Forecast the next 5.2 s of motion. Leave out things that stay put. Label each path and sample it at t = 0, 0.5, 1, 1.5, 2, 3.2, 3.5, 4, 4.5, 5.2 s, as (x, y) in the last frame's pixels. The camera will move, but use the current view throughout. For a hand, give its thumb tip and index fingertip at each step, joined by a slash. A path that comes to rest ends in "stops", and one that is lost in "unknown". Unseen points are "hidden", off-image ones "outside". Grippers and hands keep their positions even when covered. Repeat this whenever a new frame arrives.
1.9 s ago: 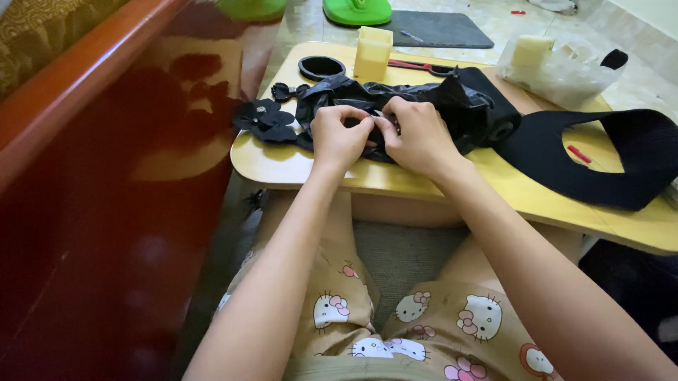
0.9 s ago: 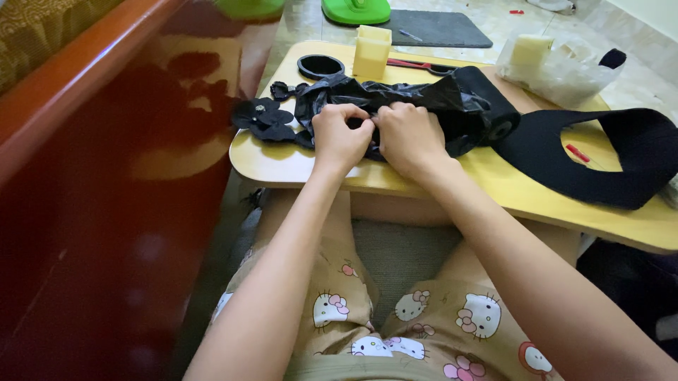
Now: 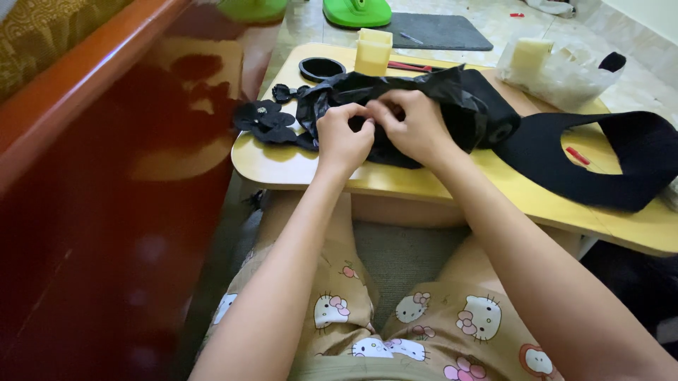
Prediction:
black fabric flower: hidden hidden (376, 132) (378, 154) (379, 179) (385, 179) (385, 179) (390, 177) (378, 179) (375, 175)
left hand: (369, 120)/(375, 111) (360, 109)/(365, 102) (370, 132)/(381, 138) (338, 146)/(370, 151) (386, 162)/(382, 156) (395, 174)/(398, 177) (390, 178)/(394, 180) (388, 179)/(391, 181) (386, 162)/(385, 166) (380, 161)/(382, 164)
right hand: (369, 101)/(372, 105) (390, 95)/(392, 104) (407, 104)/(387, 126) (402, 144)/(393, 150) (449, 140)/(439, 160) (410, 165)/(401, 168) (452, 151)/(444, 147) (410, 165)/(402, 169) (404, 181)/(397, 178) (405, 172)/(398, 168)

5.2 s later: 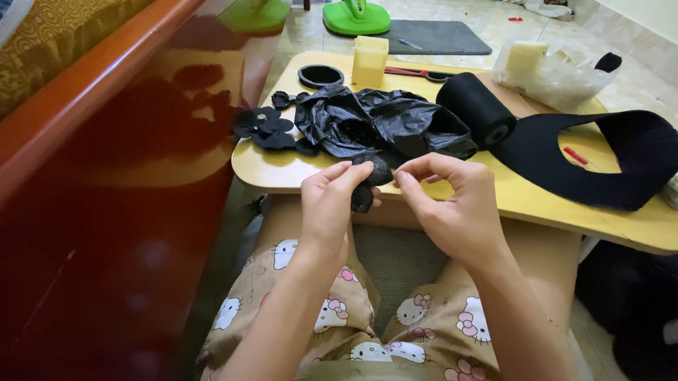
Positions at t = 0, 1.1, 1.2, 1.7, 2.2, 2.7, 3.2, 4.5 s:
black fabric flower: (369, 180) (367, 177) (369, 177) (369, 174) (366, 175) (370, 175) (342, 171) (366, 170)
left hand: (373, 165)/(375, 168) (366, 162)/(369, 167) (369, 161)/(372, 167) (365, 159)/(371, 163) (364, 159)/(369, 165) (368, 161)/(374, 167) (339, 155)/(344, 159) (362, 157)/(366, 161)
right hand: (397, 176)/(391, 173) (390, 182)/(389, 172) (375, 187)/(377, 177) (383, 182)/(384, 171) (386, 184)/(386, 175) (392, 181)/(387, 179) (407, 172)/(401, 169) (397, 174)/(392, 165)

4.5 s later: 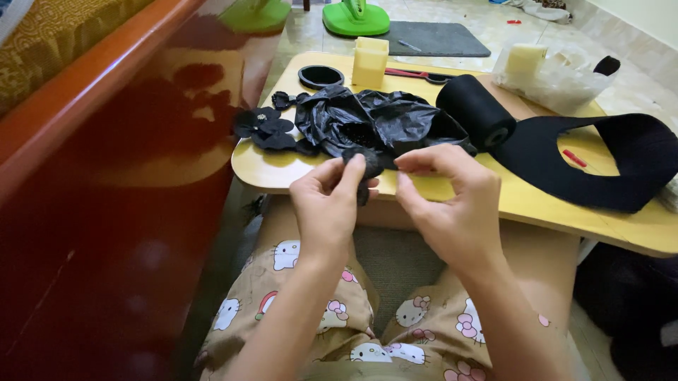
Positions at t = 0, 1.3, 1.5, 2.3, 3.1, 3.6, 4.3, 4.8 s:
black fabric flower: (367, 170) (384, 182) (388, 182) (383, 193) (382, 197) (380, 194) (387, 194) (393, 171)
left hand: (362, 157)/(367, 162) (387, 170)/(381, 165) (390, 174)/(387, 167) (386, 183)/(389, 178) (393, 189)/(397, 186) (395, 186)/(396, 183) (388, 185)/(388, 182) (391, 179)/(386, 167)
right hand: (398, 175)/(393, 166) (421, 164)/(413, 154) (402, 167)/(396, 161) (394, 174)/(392, 170) (404, 173)/(401, 178) (400, 174)/(401, 173) (405, 166)/(411, 161) (417, 156)/(412, 166)

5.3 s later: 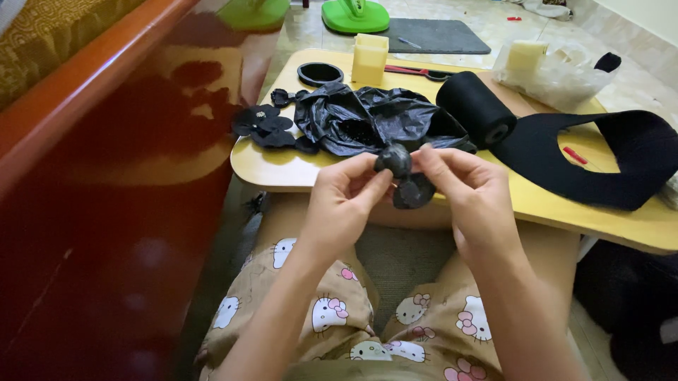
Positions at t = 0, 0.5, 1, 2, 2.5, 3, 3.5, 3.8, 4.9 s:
black fabric flower: (403, 176) (398, 182) (396, 186) (402, 193) (401, 201) (400, 211) (400, 216) (399, 215) (390, 196)
left hand: (393, 172)/(403, 169) (397, 171)/(401, 172) (390, 172)/(393, 173) (406, 191)/(407, 189) (407, 197)/(404, 196) (410, 204)/(404, 204) (412, 210)/(407, 209) (413, 208)/(407, 208) (397, 184)/(394, 187)
right hand: (419, 146)/(412, 152) (409, 156)/(412, 151) (463, 128)/(449, 158) (399, 165)/(400, 176) (411, 161)/(411, 161) (411, 167)/(413, 174) (406, 169)/(404, 187) (422, 156)/(412, 176) (394, 175)/(399, 166)

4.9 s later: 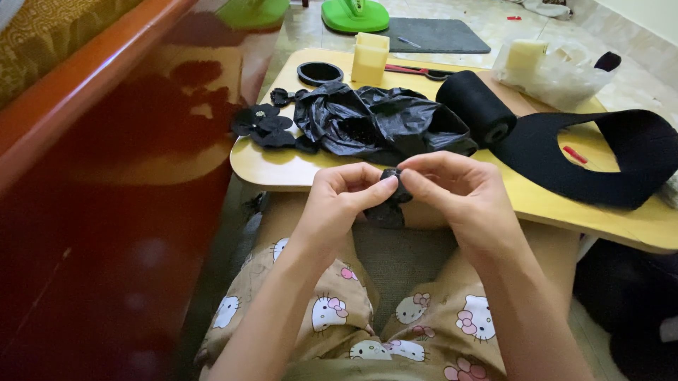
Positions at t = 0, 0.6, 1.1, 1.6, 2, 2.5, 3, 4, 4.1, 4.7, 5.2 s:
black fabric flower: (390, 196) (385, 193) (385, 196) (386, 194) (389, 187) (372, 175) (373, 177) (375, 176) (379, 159) (380, 182) (375, 180)
left hand: (396, 183)/(394, 186) (393, 177)/(393, 181) (395, 183)/(392, 187) (396, 179)/(393, 184) (396, 182)/(390, 178) (367, 160)/(372, 162) (367, 159)/(372, 163) (375, 161)/(377, 160) (393, 170)/(376, 155) (384, 172)/(386, 175) (376, 174)/(379, 179)
right hand: (394, 175)/(398, 166) (402, 176)/(403, 177) (408, 172)/(405, 179) (418, 166)/(412, 157) (405, 168)/(401, 175) (431, 152)/(411, 159) (406, 160)/(401, 169) (425, 148)/(416, 161) (419, 161)/(411, 149) (399, 174)/(393, 172) (400, 172)/(399, 166)

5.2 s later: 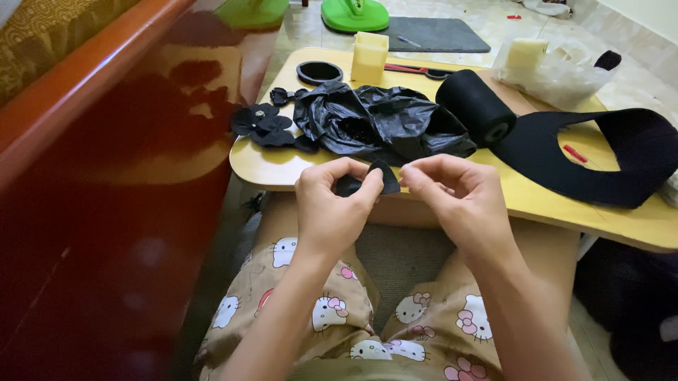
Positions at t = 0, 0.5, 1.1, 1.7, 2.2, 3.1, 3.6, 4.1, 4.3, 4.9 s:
black fabric flower: (375, 180) (373, 183) (374, 184) (375, 180) (375, 185) (388, 175) (390, 173) (412, 166) (411, 165) (397, 180)
left hand: (376, 174)/(379, 179) (377, 176)/(380, 181) (383, 179)/(386, 184) (376, 174)/(382, 179) (380, 178)/(384, 183) (380, 162)/(386, 178) (378, 167)/(386, 180) (358, 145)/(362, 168) (354, 156)/(356, 169) (400, 175)/(397, 176)
right hand: (400, 172)/(399, 166) (405, 183)/(399, 176) (392, 180)/(391, 173) (397, 183)/(394, 184) (397, 187)/(392, 187) (411, 169)/(403, 165) (424, 144)/(413, 156) (422, 159)/(420, 161) (425, 158)/(421, 163) (402, 170)/(403, 171)

